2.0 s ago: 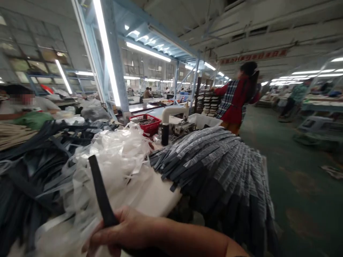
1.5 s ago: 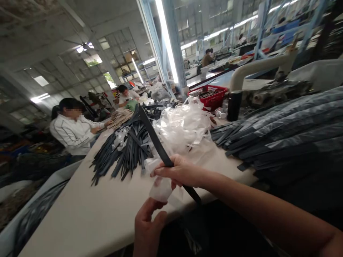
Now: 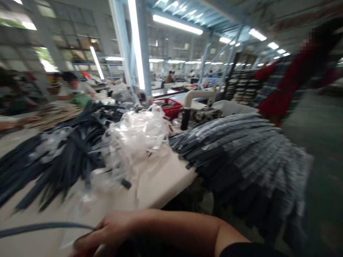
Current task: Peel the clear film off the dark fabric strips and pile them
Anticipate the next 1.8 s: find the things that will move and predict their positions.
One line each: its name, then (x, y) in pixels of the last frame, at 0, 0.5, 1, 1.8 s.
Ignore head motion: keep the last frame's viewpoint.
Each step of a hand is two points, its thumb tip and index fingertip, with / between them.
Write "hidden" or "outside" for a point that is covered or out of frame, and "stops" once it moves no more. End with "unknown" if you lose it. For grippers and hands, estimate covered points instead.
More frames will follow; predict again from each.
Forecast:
dark fabric strip: (110, 179) (103, 193) (103, 197) (153, 224)
clear plastic film sleeve: (95, 238) (107, 235) (118, 232) (89, 198)

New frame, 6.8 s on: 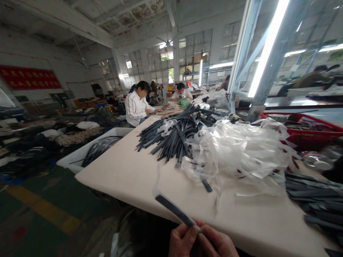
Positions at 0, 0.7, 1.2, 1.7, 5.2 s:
clear plastic film sleeve: (174, 208) (194, 227) (187, 222) (186, 222) hidden
left hand: (191, 222)/(197, 220) (182, 213)/(186, 209) (173, 206)/(177, 202) (176, 203)/(178, 201) outside

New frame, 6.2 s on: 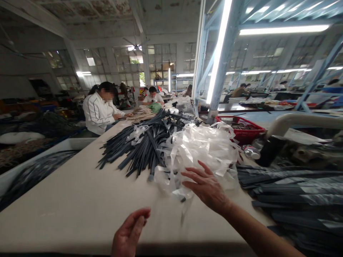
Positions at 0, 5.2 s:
right hand: (187, 184)/(183, 186) (145, 99)/(142, 98)

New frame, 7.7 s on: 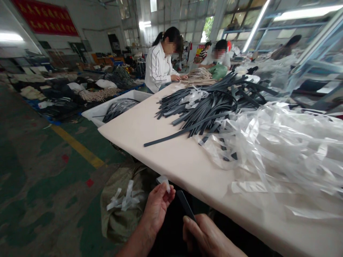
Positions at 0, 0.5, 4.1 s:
dark fabric strip: (191, 216) (188, 216) (151, 243)
clear plastic film sleeve: (165, 183) (169, 184) (143, 218)
left hand: (166, 184)/(167, 188) (170, 185)/(172, 187) (133, 173)/(136, 166)
right hand: (183, 214)/(186, 243) (180, 215)/(183, 242) (224, 215)/(214, 219)

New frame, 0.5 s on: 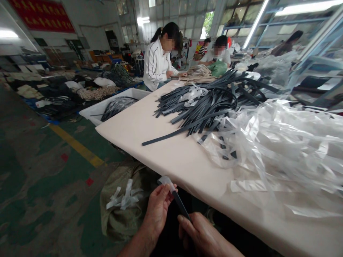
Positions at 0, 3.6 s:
dark fabric strip: (186, 216) (147, 246)
clear plastic film sleeve: (167, 183) (140, 219)
left hand: (168, 185)/(170, 187) (130, 173)/(134, 166)
right hand: (178, 215)/(181, 241) (223, 216)/(213, 220)

